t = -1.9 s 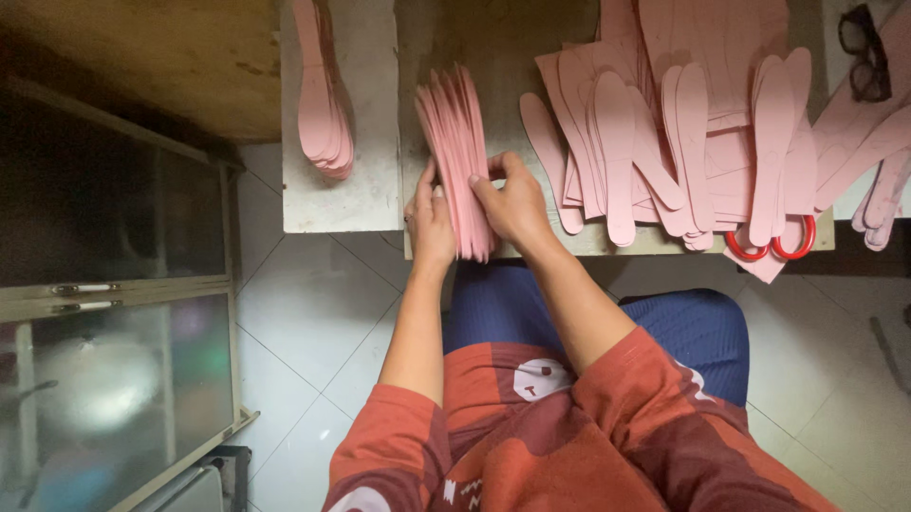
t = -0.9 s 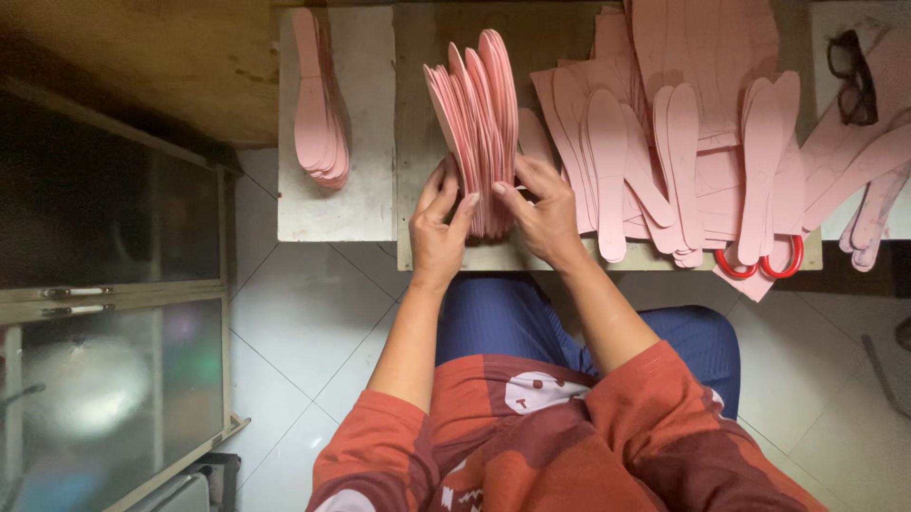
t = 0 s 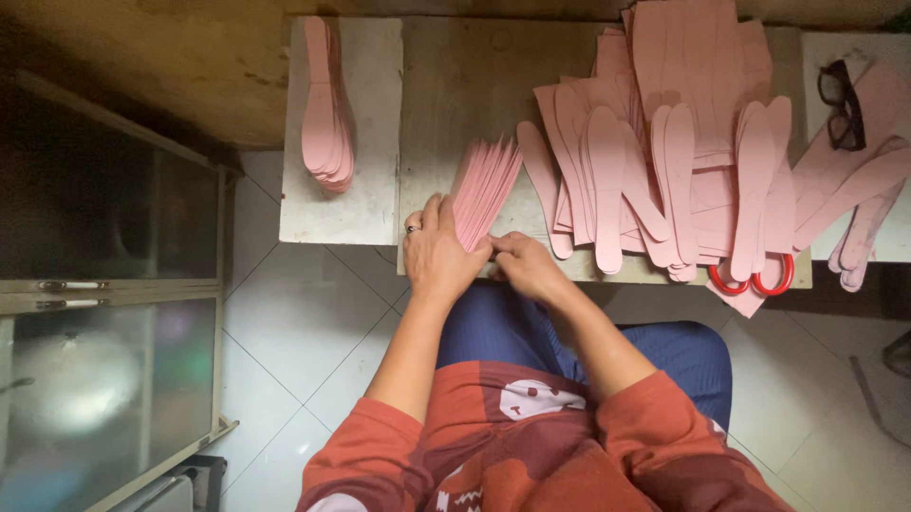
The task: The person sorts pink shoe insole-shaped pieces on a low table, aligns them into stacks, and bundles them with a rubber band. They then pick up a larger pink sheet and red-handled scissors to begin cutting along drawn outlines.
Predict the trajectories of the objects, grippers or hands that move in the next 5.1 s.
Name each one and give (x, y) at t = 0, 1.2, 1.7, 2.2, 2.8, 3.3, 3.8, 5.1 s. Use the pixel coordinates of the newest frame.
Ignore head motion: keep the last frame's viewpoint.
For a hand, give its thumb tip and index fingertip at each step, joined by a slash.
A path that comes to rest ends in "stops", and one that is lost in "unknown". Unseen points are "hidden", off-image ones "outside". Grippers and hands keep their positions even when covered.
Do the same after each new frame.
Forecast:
thick stack of pink insoles: (480, 199) (455, 203) (462, 190) (513, 221) (608, 293) (668, 318) (608, 277) (605, 331)
rubber band: hidden hidden (524, 259) (609, 316) (701, 311) (712, 308) (642, 326) hidden
left hand: (486, 243)/(446, 195) (472, 224)/(429, 187) (477, 223)/(432, 191) (497, 234)/(543, 217) (462, 289)/(517, 233) (669, 365)/(646, 288) (624, 320)/(584, 266) (596, 331)/(631, 307)
right hand: (503, 252)/(488, 244) (503, 37)/(503, 23) (538, 241)/(521, 233) (587, 345)/(611, 283) (685, 334)/(701, 294) (709, 345)/(726, 277) (651, 361)/(669, 359) (704, 339)/(673, 288)

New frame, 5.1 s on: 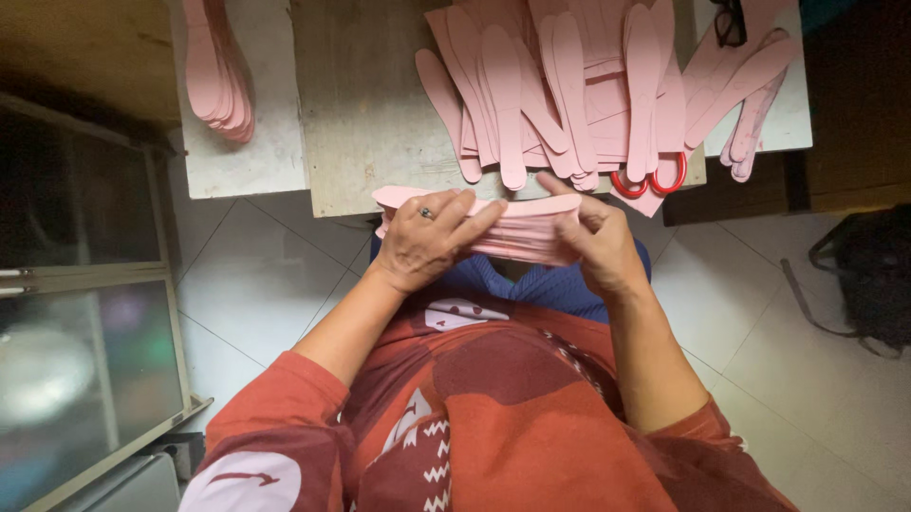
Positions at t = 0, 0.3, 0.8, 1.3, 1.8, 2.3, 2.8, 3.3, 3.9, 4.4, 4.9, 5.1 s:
thick stack of pink insoles: (484, 228) (475, 233) (479, 231) (465, 223) (496, 202) (427, 195) (250, 33) (253, 42) (275, 35) (231, 39) stops
banded bundle of pink insoles: (215, 64) (215, 64) (215, 64) (215, 64) (215, 64) (215, 64) (215, 64) (202, 44) (198, 43) (196, 58) (188, 55) (188, 55)
rubber band: hidden (513, 236) (526, 231) (493, 208) (496, 197) hidden hidden hidden hidden hidden hidden hidden
left hand: (479, 230)/(501, 200) (472, 241)/(490, 205) (472, 235)/(500, 212) (472, 253)/(464, 189) (513, 234)/(474, 175) (414, 199)/(434, 186) (223, 138)/(196, 128) (201, 100)/(172, 104) (188, 96)/(170, 87) (196, 94)/(187, 82) (188, 92)/(183, 89) (181, 85)/(126, 91)
right hand: (561, 217)/(546, 181) (545, 249)/(543, 185) (529, 257)/(529, 208) (521, 209)/(527, 201) (558, 183)/(568, 147) (442, 224)/(422, 215) (215, 44)/(236, 64) (240, 87)/(273, 48) (247, 47)/(290, 13) (223, 26)/outside (421, 59)/(422, 39) (556, 96)/(584, 76)

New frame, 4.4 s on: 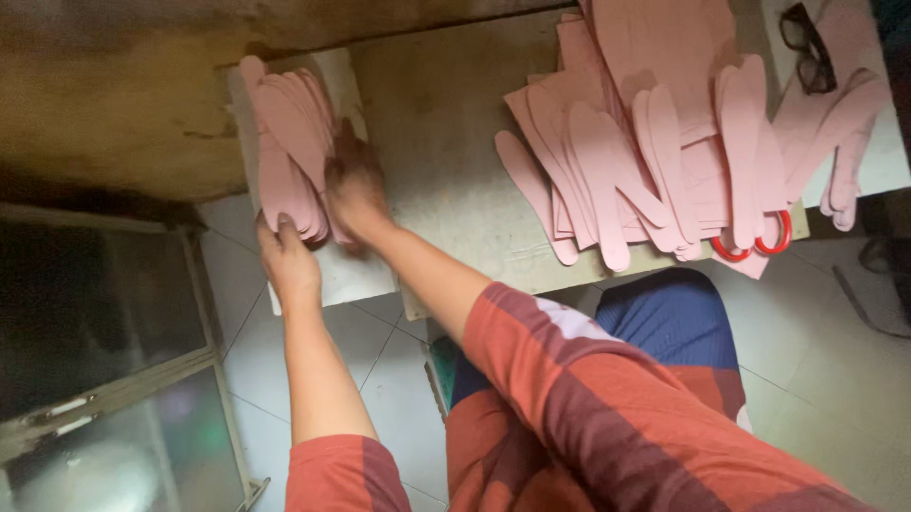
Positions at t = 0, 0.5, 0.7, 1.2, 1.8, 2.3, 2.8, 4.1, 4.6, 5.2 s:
small bunch of pink insoles: (665, 168) (665, 168) (665, 168) (669, 147) (696, 176) (662, 179) (782, 161) (679, 139) (678, 151) (678, 151)
left hand: (284, 214)/(270, 200) (275, 212)/(262, 205) (281, 217)/(223, 230) (574, 236)/(540, 204) (570, 236)/(541, 204) (572, 236)/(546, 207) (559, 241)/(553, 207) (557, 241)/(551, 210) (559, 239)/(545, 208) (606, 228)/(594, 206)
right hand: (319, 149)/(334, 97) (539, 167)/(539, 145) (670, 180)/(701, 158) (665, 182)/(697, 168) (698, 206)/(696, 192) (672, 222)/(684, 182) (783, 195)/(809, 169) (678, 182)/(736, 136) (617, 219)/(628, 215) (620, 235)/(625, 218)

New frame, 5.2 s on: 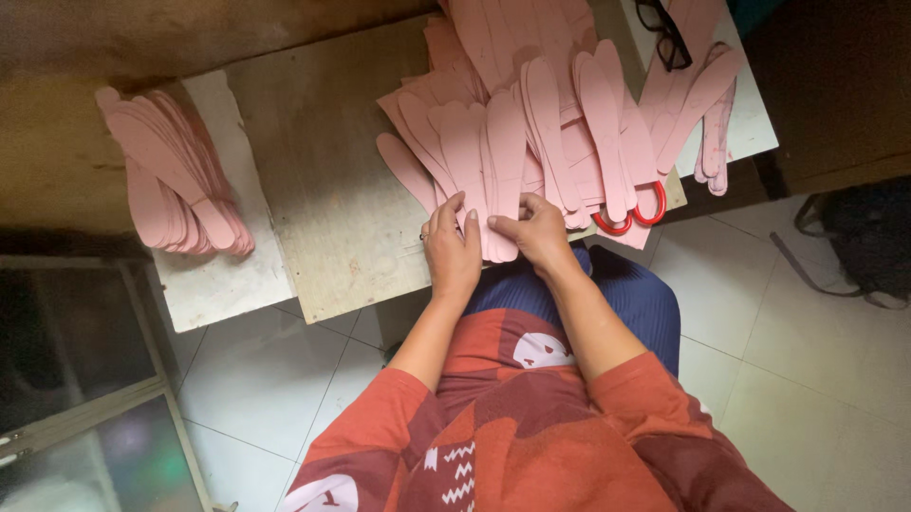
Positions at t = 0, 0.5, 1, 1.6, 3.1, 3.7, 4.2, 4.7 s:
few pink insoles: (484, 171) (464, 181) (454, 178) (447, 177) (353, 199) (352, 202) (345, 213) (358, 204)
single pink insole: (407, 171) (407, 171) (407, 171) (407, 171) (407, 171) (407, 171) (419, 202) hidden
left hand: (473, 214)/(460, 194) (447, 211)/(433, 200) (443, 218)/(460, 210) (412, 219)/(414, 205) (384, 216)/(372, 214) (380, 217)/(363, 208) (367, 219)/(352, 213) (379, 219)/(366, 207)
right hand: (493, 220)/(500, 204) (466, 240)/(466, 219) (471, 228)/(459, 217) (480, 220)/(476, 201) (446, 185)/(467, 161) (415, 251)/(411, 215) (464, 265)/(447, 247) (520, 215)/(526, 199)

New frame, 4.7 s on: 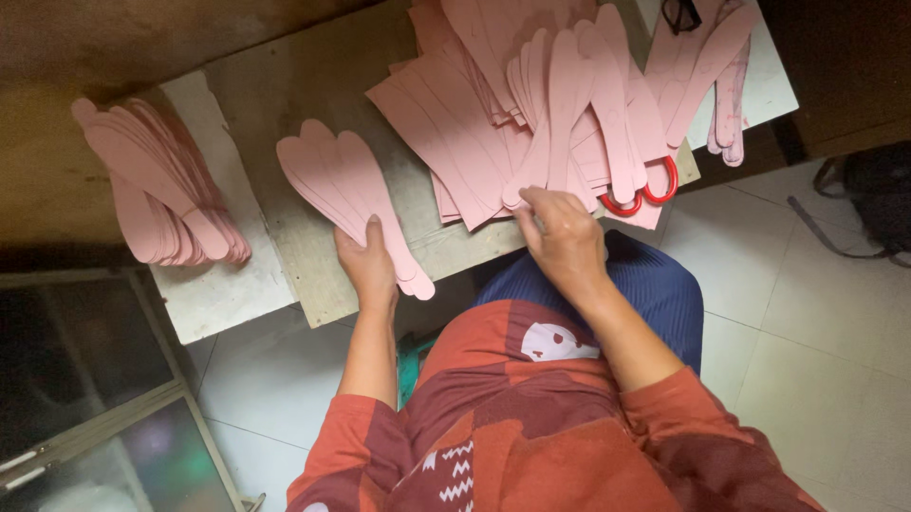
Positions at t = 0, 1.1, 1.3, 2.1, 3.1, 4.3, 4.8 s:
small bunch of pink insoles: (545, 111) (545, 111) (545, 111) (552, 123) (533, 148) (569, 145) (560, 121)
few pink insoles: (353, 202) (400, 173) (369, 172) (345, 189) (296, 191) (308, 196) (308, 196)
left hand: (376, 218)/(361, 205) (440, 211)/(420, 198) (408, 204)/(391, 193) (378, 215)/(328, 199) (317, 217)/(265, 204) (533, 186)/(526, 169) (448, 175)/(456, 172)
right hand: (521, 207)/(526, 191) (469, 238)/(465, 233) (521, 198)/(516, 192) (547, 153)/(584, 133) (521, 186)/(517, 160) (558, 185)/(550, 163) (520, 213)/(516, 170)

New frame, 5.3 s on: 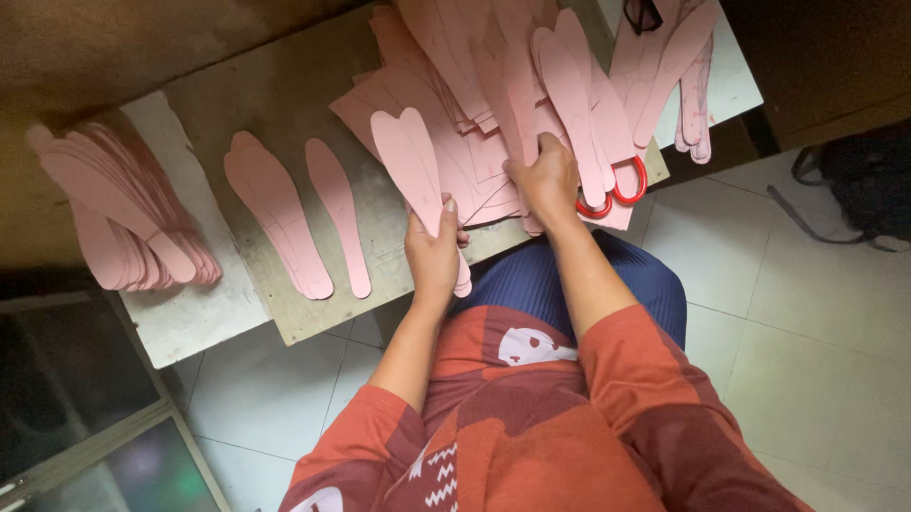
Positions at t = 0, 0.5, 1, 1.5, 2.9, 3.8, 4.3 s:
small bunch of pink insoles: (524, 125) (500, 173) (456, 199) (441, 204) (441, 204) (329, 213) (367, 206)
small stack of pink insoles: (572, 102) (572, 102) (572, 102) (572, 102) (572, 102) (582, 91) (448, 176)
left hand: (451, 203)/(447, 195) (484, 222)/(472, 201) (444, 228)/(430, 211) (441, 234)/(413, 212) (453, 227)/(447, 205) (374, 228)/(366, 211) (412, 224)/(400, 209)
right hand: (503, 166)/(534, 148) (497, 192)/(485, 171) (485, 208)/(472, 189) (474, 217)/(465, 201) (454, 235)/(444, 209) (574, 143)/(607, 128) (459, 220)/(449, 220)

